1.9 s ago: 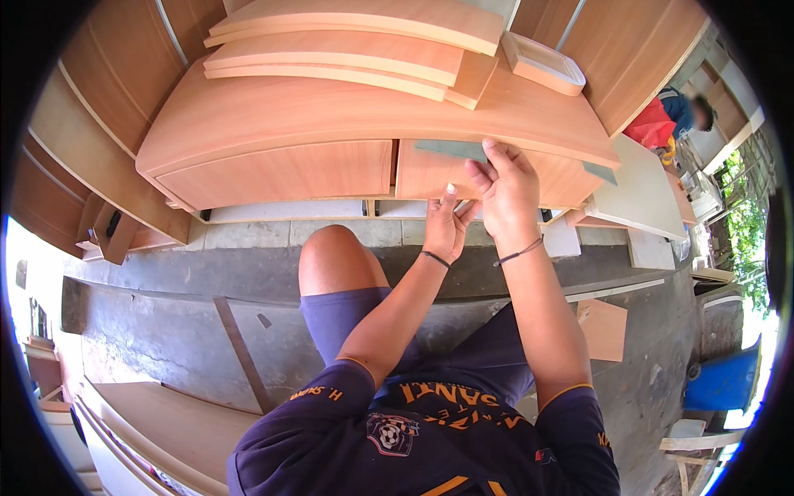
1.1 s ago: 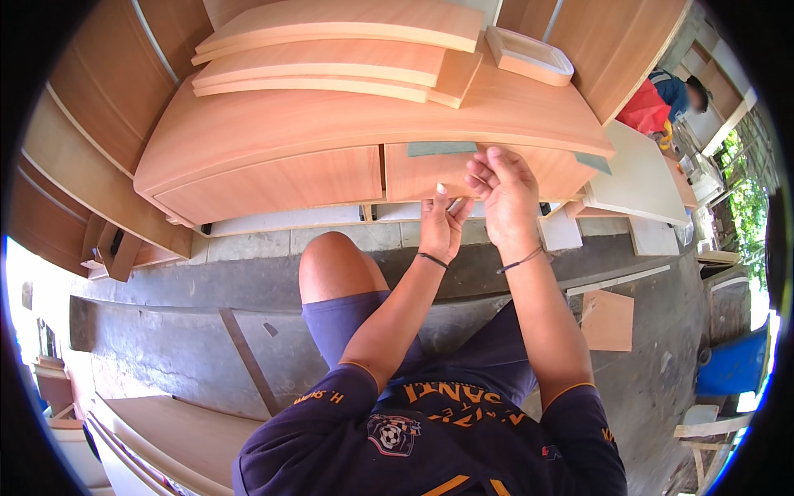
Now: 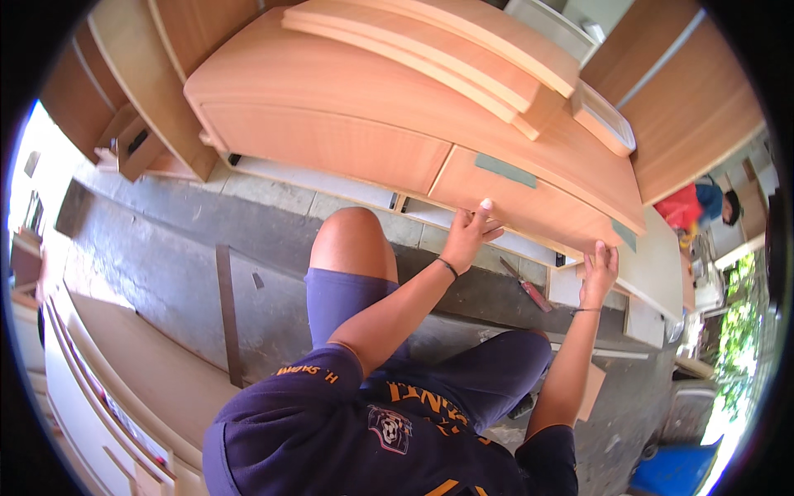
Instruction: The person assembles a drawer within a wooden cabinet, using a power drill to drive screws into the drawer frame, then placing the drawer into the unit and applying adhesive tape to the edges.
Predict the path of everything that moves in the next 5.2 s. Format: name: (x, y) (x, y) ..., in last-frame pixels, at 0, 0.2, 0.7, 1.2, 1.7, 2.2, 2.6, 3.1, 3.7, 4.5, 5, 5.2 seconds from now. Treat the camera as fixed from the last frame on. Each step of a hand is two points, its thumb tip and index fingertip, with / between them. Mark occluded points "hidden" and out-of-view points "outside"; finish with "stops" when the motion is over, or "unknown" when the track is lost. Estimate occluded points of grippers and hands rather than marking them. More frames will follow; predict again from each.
wooden drawer front panel: (536, 206) (535, 206) (539, 205) (536, 206) (534, 207) (540, 205) (553, 197) (559, 195) (562, 191) (551, 199) (535, 210) (533, 212)
left hand: (485, 200)/(486, 203) (488, 199)/(486, 212) (488, 198)/(490, 214) (487, 200)/(495, 212) (485, 199)/(482, 204) (493, 198)/(491, 200) (504, 203)/(497, 201) (506, 204)/(498, 204) (509, 203)/(504, 199) (503, 201)/(501, 196) (486, 207)/(487, 202) (488, 208)/(490, 203)
right hand: (600, 243)/(604, 241) (601, 241)/(603, 239) (613, 237)/(614, 236) (616, 234)/(619, 233) (612, 234)/(619, 229) (619, 231)/(625, 228) (628, 229)/(631, 225) (629, 228)/(635, 223) (629, 226)/(637, 220) (626, 226)/(630, 218) (619, 242)/(620, 239) (618, 245)/(619, 242)

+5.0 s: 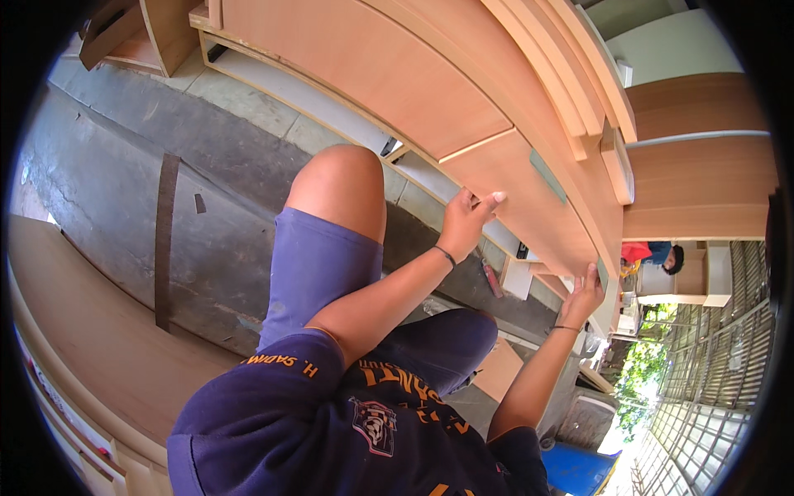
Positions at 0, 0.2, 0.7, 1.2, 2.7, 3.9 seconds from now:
wooden drawer front panel: (533, 211) (531, 212) (523, 201) (517, 214) (546, 215) (533, 207)
left hand: (499, 194)/(494, 188) (501, 196)/(497, 190) (502, 201)/(491, 200) (491, 204)/(491, 210) (478, 176)/(468, 168) (480, 172)/(461, 162)
right hand: (593, 265)/(592, 262) (591, 267)/(591, 264) (587, 264)/(590, 260) (578, 269)/(590, 266) (579, 263)/(594, 259) (550, 263)/(551, 261)

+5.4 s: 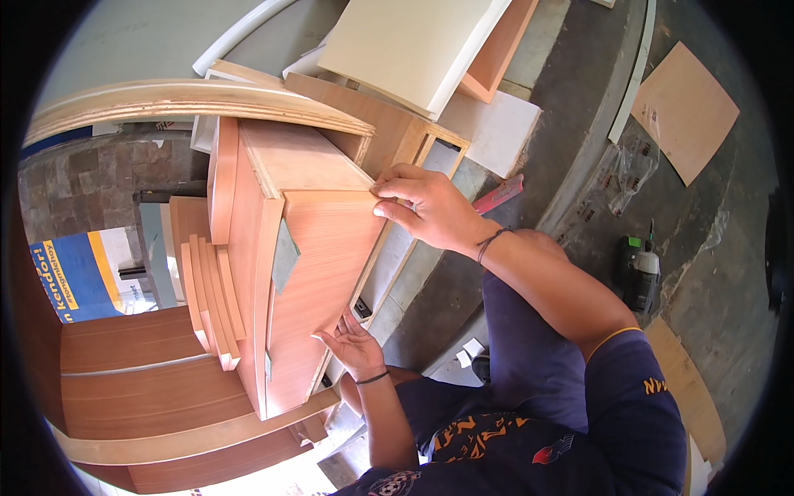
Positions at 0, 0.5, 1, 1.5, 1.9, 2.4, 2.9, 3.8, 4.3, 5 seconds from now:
right hand: (381, 210)/(380, 200) (382, 215)/(379, 193) (378, 210)/(378, 186) (322, 211)/(321, 191) (322, 212)/(323, 196) (328, 213)/(322, 191) (324, 224)/(311, 194) (333, 211)/(327, 176) (338, 204)/(330, 183) (353, 194)/(347, 172)

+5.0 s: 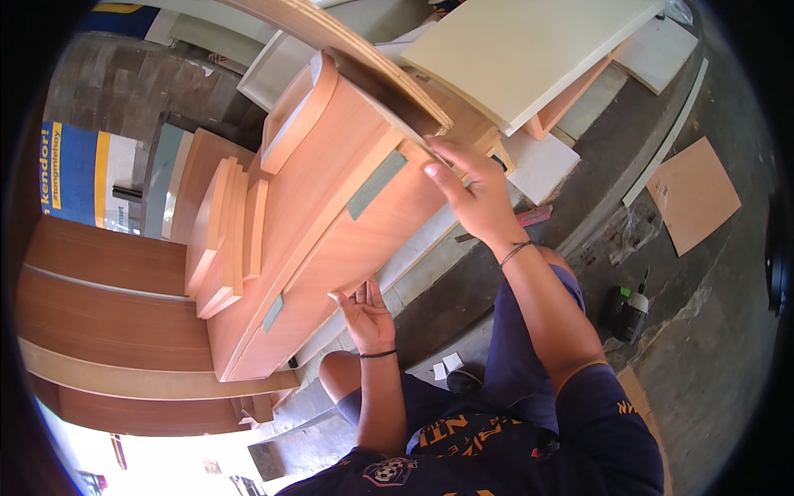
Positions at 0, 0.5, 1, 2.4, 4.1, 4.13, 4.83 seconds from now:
wooden drawer front panel: (349, 252) (373, 247) (364, 236) (337, 257) (342, 255) (340, 256) (346, 251)
left hand: (332, 294)/(348, 272) (352, 283)/(365, 267) (355, 272)/(370, 261) (310, 310)/(324, 296) (313, 305)/(328, 295) (312, 306)/(327, 296) (321, 296)/(335, 288)
right hand: (438, 164)/(436, 145) (446, 216)/(439, 209) (382, 243)/(392, 232) (380, 234)/(393, 221) stops

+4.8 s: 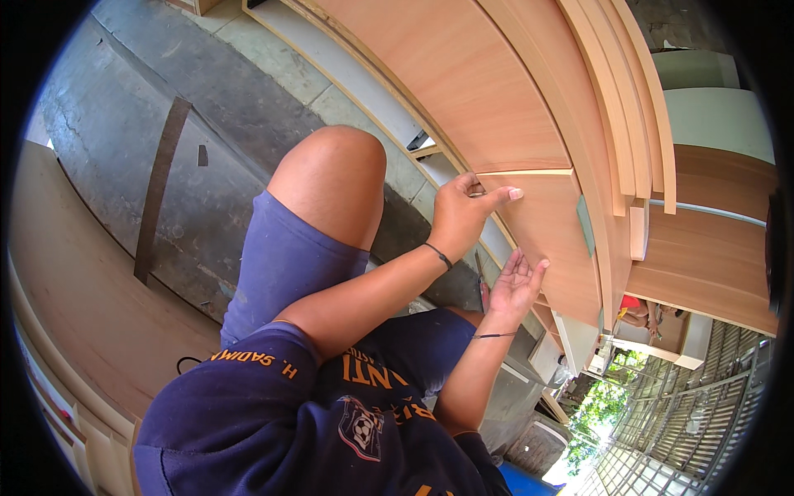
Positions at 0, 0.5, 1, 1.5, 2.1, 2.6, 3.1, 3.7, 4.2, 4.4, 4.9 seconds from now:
wooden drawer front panel: (551, 242) (553, 241) (544, 239) (541, 237) (540, 235) (530, 234) (531, 237) (533, 235) (528, 229) (530, 236) (542, 233)
left hand: (513, 194)/(497, 187) (527, 232)/(521, 219) (523, 227)/(510, 221) (521, 223)/(509, 220) (519, 226)/(513, 218) (508, 213)/(505, 209) (509, 211)/(503, 197) (510, 212)/(503, 214) (507, 209)/(501, 218) (513, 219)/(504, 225) (529, 226)/(511, 238)
right hand: (548, 262)/(537, 249) (545, 261)/(532, 247) (542, 258)/(531, 243) (538, 256)/(528, 243) (536, 256)/(525, 243) (569, 330)/(572, 331) (576, 310)/(577, 301) (575, 308)/(575, 300) (574, 308)/(568, 299) (575, 316)/(571, 306) (584, 315)/(580, 304)

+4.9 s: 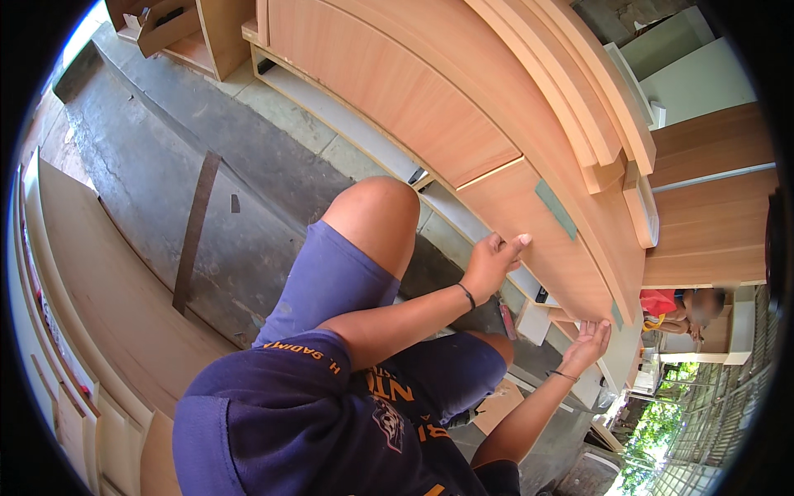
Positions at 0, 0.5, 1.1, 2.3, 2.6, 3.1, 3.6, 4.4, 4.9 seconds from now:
wooden drawer front panel: (548, 244) (548, 242) (545, 241) (548, 246) (552, 247) (518, 204) (548, 239) (517, 232) (533, 243)
left hand: (526, 235)/(514, 251) (526, 234)/(521, 240) (523, 234)/(522, 234) (498, 206)/(490, 194) (502, 206)/(491, 196) (502, 208)/(493, 198) (496, 196)/(486, 192) (489, 215)/(494, 210) (497, 224)/(502, 220)
right hand: (608, 322)/(604, 313) (608, 321)/(605, 312) (608, 322)/(604, 312) (557, 311)/(566, 303) (565, 309)/(574, 303) (569, 318)/(580, 308) (554, 308)/(563, 298) (518, 318)/(526, 337) (510, 322)/(524, 337)

